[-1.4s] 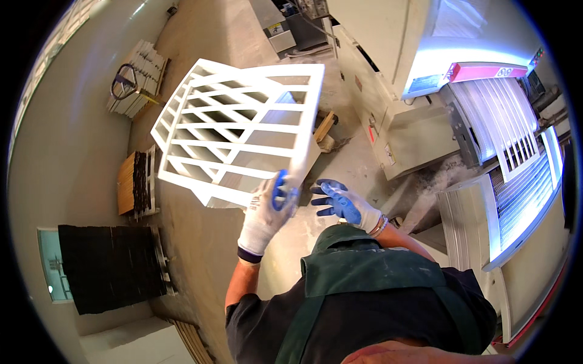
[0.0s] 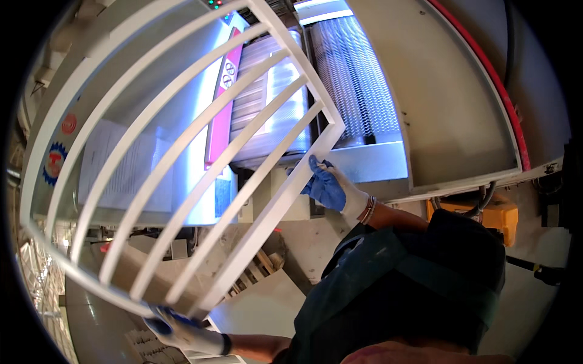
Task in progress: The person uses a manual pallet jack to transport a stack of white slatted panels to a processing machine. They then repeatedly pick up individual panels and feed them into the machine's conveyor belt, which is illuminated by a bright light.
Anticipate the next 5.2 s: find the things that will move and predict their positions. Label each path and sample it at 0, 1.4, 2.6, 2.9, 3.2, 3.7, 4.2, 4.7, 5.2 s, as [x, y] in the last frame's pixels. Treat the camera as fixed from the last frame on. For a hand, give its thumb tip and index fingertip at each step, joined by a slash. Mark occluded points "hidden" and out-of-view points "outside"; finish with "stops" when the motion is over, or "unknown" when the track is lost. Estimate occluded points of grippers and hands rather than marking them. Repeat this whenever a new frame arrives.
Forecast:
white slatted panel: [169, 150] [315, 88] [260, 98] [260, 98] [260, 98] [260, 98] [260, 98] hidden hidden
white slatted panel: [212, 354] [212, 354] [230, 357] [242, 358] [216, 363] [116, 283] [192, 111] [284, 78] [310, 74]
left hand: [157, 312]/[147, 309] [256, 117]/[250, 118] [286, 355]/[271, 357] outside outside outside/[233, 359] [149, 246]/[136, 247] [207, 97]/[200, 99] [261, 91]/[256, 95]
right hand: [313, 161]/[303, 161] [382, 102]/[375, 113] [235, 294]/[240, 300] [235, 328]/[235, 327] [228, 363]/[220, 355] [210, 286]/[190, 265] [307, 142]/[302, 144] [348, 120]/[337, 123] [365, 106]/[358, 109]

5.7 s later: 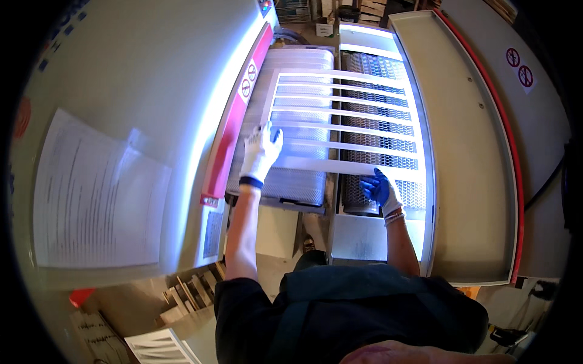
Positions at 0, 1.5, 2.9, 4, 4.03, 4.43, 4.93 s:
white slatted panel: [344, 120] [284, 129] [284, 129] hidden hidden hidden hidden
white slatted panel: [162, 351] [210, 358] [182, 132] [346, 117] [349, 118] [327, 113] [301, 143]
left hand: [277, 134]/[268, 126] outside [178, 362]/[150, 358] [272, 134]/[265, 137] [270, 134]/[263, 137] [263, 204]/[250, 195] outside
right hand: [377, 168]/[366, 173] outside [376, 203]/[356, 201] [396, 165]/[385, 162] [394, 165]/[382, 164] [386, 146]/[377, 155] [306, 203]/[294, 210]

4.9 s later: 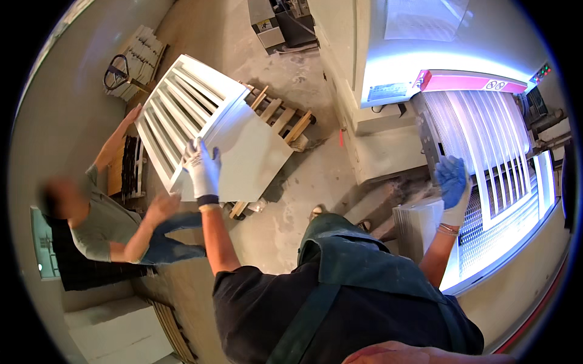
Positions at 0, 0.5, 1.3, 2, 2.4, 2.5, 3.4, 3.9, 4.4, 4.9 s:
white slatted panel: [185, 118] [186, 130] [192, 124] [449, 25] [531, 149] [529, 157] [508, 180] [497, 162] [487, 138] [487, 138]
white slatted panel: hidden hidden [209, 100] [209, 100] [209, 100] [209, 100] [209, 100] [209, 100] [188, 120] [186, 140]
left hand: [217, 149]/[201, 138] [222, 170]/[211, 154] [150, 181]/[158, 187] [159, 127]/[141, 106] [477, 28]/outside [488, 41]/[474, 10] [480, 116]/[476, 109] [451, 134]/[452, 122] [201, 164]/[182, 157] [230, 183]/[223, 169]
right hand: [463, 164]/[451, 157] [290, 164]/[283, 165] [271, 180]/[273, 155] [473, 200]/[461, 186] [482, 223]/[477, 210] [481, 225]/[476, 212] [483, 243]/[480, 234] [494, 225]/[487, 216] [443, 162]/[432, 156] [277, 190]/[272, 188]

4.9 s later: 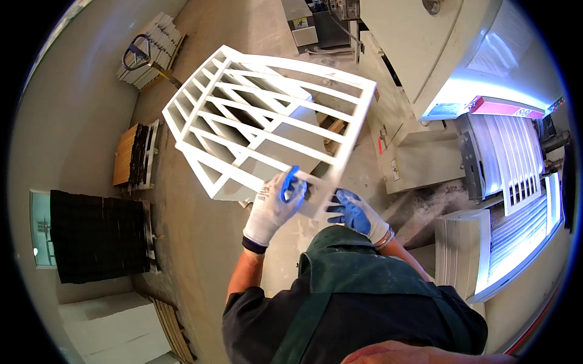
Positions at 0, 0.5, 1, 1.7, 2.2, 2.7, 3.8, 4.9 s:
white slatted panel: [273, 127] [308, 132] [393, 64] [564, 190] [553, 199] [539, 187] [526, 160] [526, 160]
white slatted panel: [214, 114] [214, 114] [214, 114] [214, 114] [214, 114] [214, 114] [234, 116] [327, 85]
left hand: [298, 185]/[289, 168] [203, 151]/[201, 149] [202, 144]/[204, 133] [525, 77]/[512, 63] [526, 122]/[521, 109] [508, 133]/[503, 125] [257, 167]/[239, 154] [193, 167]/[203, 172]
right hand: [346, 195]/[336, 192] [363, 214]/[361, 200] [521, 254]/[517, 192] [514, 232]/[512, 221] [507, 249]/[505, 240] [503, 246]/[499, 237] [438, 172]/[428, 168] [457, 181]/[444, 136]

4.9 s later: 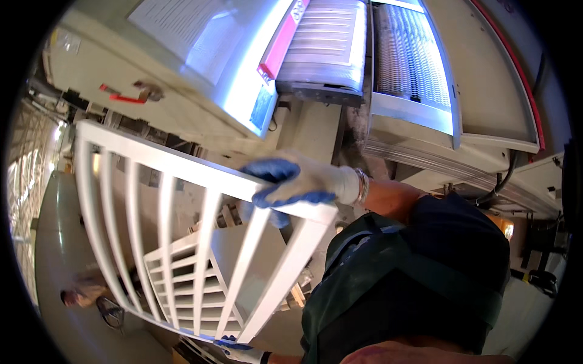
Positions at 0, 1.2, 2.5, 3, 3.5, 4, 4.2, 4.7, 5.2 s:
white slatted panel: [187, 232] [365, 28] [335, 39] [335, 39] [335, 39] [335, 39] [335, 39] [335, 39] hidden
white slatted panel: [191, 291] [191, 291] [191, 291] [192, 292] [217, 283] [150, 266] [137, 144] outside [384, 22]
left hand: [213, 345]/[223, 339] [282, 23]/[267, 25] [250, 206]/[236, 206] [255, 301]/[240, 309] [239, 340]/[230, 341] [218, 345]/[222, 340] [196, 330]/[188, 320] [212, 87]/[182, 80] [293, 35]/[283, 34]
right hand: [269, 200]/[238, 179] [420, 88]/[413, 86] [386, 66]/[375, 69] [297, 167]/[293, 173] [294, 245]/[290, 240] [289, 203]/[254, 170] [349, 127]/[296, 106] [403, 80]/[390, 79] [414, 82]/[405, 82]

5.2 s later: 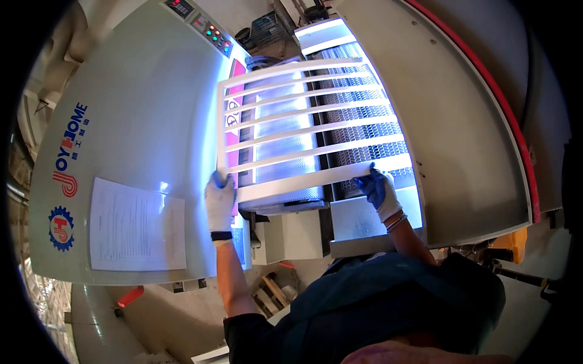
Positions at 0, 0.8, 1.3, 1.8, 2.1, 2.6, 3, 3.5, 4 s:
white slatted panel: [312, 123] [306, 124] [269, 162] [269, 162] [269, 162] [269, 162] [269, 162] [269, 162] hidden
white slatted panel: outside outside outside outside outside [256, 361] [182, 363] [185, 199] [294, 120]
left hand: [230, 178]/[222, 176] [269, 157]/[258, 152] [268, 338]/[258, 341] outside outside outside outside [180, 349]/[161, 349] [206, 176]/[190, 172]
right hand: [374, 167]/[365, 168] [381, 142]/[373, 152] [305, 178]/[299, 185] [291, 312]/[290, 314] [304, 355]/[305, 353] [288, 361]/[284, 354] [263, 362]/[216, 335] [341, 211]/[328, 209] [380, 165]/[366, 165]

